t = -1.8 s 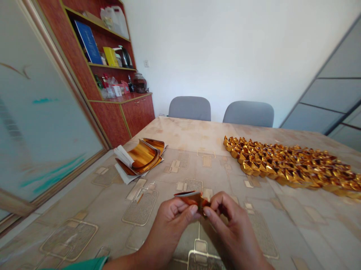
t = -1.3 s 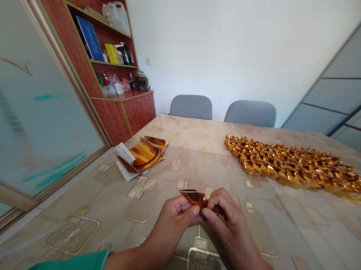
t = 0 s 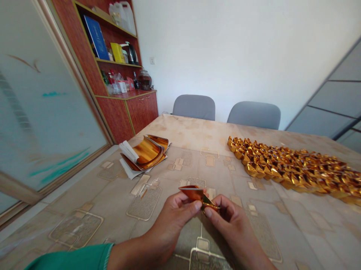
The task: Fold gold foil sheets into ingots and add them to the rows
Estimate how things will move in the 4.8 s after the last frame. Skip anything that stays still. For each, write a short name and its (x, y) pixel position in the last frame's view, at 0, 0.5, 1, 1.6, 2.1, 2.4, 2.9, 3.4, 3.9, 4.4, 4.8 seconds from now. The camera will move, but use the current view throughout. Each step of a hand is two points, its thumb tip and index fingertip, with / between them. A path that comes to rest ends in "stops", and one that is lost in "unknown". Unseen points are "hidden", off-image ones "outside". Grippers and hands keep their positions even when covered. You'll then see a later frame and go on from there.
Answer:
folded gold foil piece: (199, 197) (200, 199) (201, 200) (206, 195) (207, 195) (201, 189) (202, 211) (203, 209) (201, 204) (205, 202) (201, 198)
left hand: (206, 204)/(205, 197) (205, 203)/(200, 187) (204, 202)/(198, 188) (201, 195)/(195, 185) (206, 209)/(213, 210) (197, 189)/(197, 193) (202, 203)/(199, 200) (204, 202)/(195, 204) (201, 197)/(193, 199) (208, 206)/(198, 208) (201, 194)/(195, 199)
right hand: (205, 208)/(212, 217) (211, 205)/(214, 217) (203, 216)/(200, 217) (212, 203)/(217, 216) (213, 207)/(218, 222) (221, 198)/(214, 207) unknown

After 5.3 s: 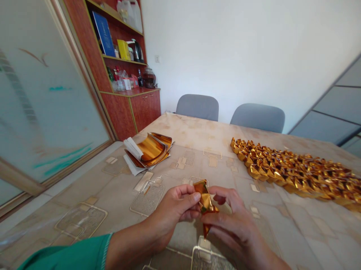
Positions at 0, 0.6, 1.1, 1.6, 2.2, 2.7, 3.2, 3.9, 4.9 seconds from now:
left hand: (206, 196)/(200, 199) (210, 203)/(204, 207) (210, 208)/(207, 210) (214, 209)/(207, 211) (210, 200)/(206, 207) (209, 199)/(206, 207) (211, 202)/(208, 209) (210, 202)/(206, 203) (210, 206)/(206, 205)
right hand: (207, 223)/(198, 226) (212, 208)/(211, 215) (213, 207)/(213, 217) (208, 211)/(217, 218) (213, 205)/(217, 213) (212, 206)/(215, 216) (215, 205)/(217, 213) (210, 209)/(215, 212) (204, 212)/(209, 221)

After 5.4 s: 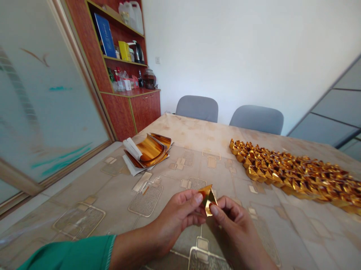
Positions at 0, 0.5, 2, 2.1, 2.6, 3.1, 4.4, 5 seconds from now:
folded gold foil piece: (208, 200) (206, 195) (204, 197) (202, 196) (202, 196) (203, 198) (203, 206) (206, 199)
left hand: (208, 201)/(207, 204) (206, 200)/(202, 200) (207, 201)/(203, 198) (206, 200)/(202, 196) (204, 200)/(201, 198) (209, 204)/(205, 200) (207, 197)/(203, 200) (208, 201)/(208, 200)
right hand: (212, 208)/(213, 219) (214, 207)/(215, 218) (214, 207)/(211, 214) (218, 204)/(213, 213) (214, 205)/(211, 213) (211, 211)/(208, 193) (205, 220)/(197, 227) (209, 209)/(211, 216)

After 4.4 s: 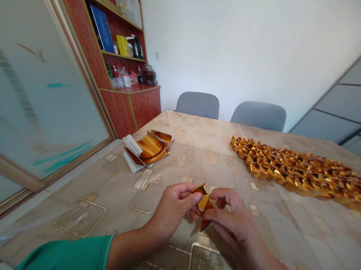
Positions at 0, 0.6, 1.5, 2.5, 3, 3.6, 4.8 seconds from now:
folded gold foil piece: (204, 203) (207, 196) (203, 194) (204, 202) (208, 195) (212, 205) (211, 214)
left hand: (209, 194)/(204, 197) (209, 198)/(209, 197) (204, 194)/(200, 193) (207, 200)/(202, 203) (209, 198)/(204, 195) (209, 207)/(205, 210) (211, 210)/(205, 212)
right hand: (206, 217)/(198, 224) (210, 206)/(212, 212) (211, 206)/(211, 216) (214, 202)/(213, 220) (214, 204)/(214, 214) (213, 210)/(210, 205) (220, 202)/(219, 210)

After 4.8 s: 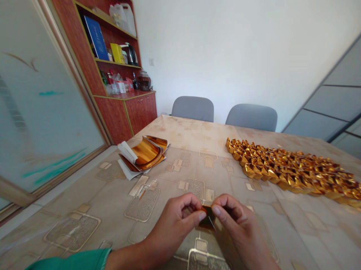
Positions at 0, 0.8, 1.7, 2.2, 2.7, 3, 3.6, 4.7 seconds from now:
folded gold foil piece: (207, 218) (210, 207) (211, 219) (208, 227) (213, 224) (208, 227) (205, 223) (203, 221)
left hand: (207, 214)/(202, 216) (201, 209)/(199, 211) (208, 215)/(203, 216) (210, 218)/(216, 223) unknown
right hand: (215, 205)/(215, 214) (211, 210)/(212, 213) (217, 210)/(205, 218) (218, 210)/(214, 236) (219, 209)/(216, 224) (218, 210)/(214, 231) (215, 214)/(211, 228) (213, 216)/(213, 228)

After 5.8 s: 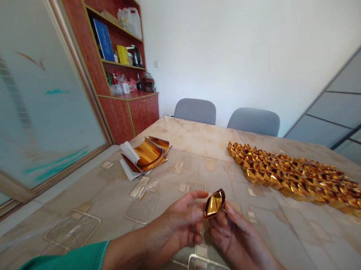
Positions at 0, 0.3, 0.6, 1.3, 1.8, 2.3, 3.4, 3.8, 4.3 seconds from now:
folded gold foil piece: (214, 204) (213, 208) (209, 228) (203, 222) (203, 219) (203, 218) (203, 202) (207, 208) (237, 193)
left hand: (206, 216)/(209, 198) (202, 207)/(204, 199) (209, 215)/(207, 208) (210, 216)/(209, 214) (206, 212)/(208, 211) (205, 204)/(209, 210) (202, 203)/(199, 194) (204, 210)/(200, 200) (198, 200)/(198, 192)
right hand: (226, 206)/(222, 215) (225, 218)/(212, 220) (221, 225)/(206, 220) (213, 232)/(201, 227) (211, 227)/(199, 223) (211, 222)/(199, 222) (205, 227)/(204, 205) (204, 221)/(201, 212) (238, 200)/(237, 193)

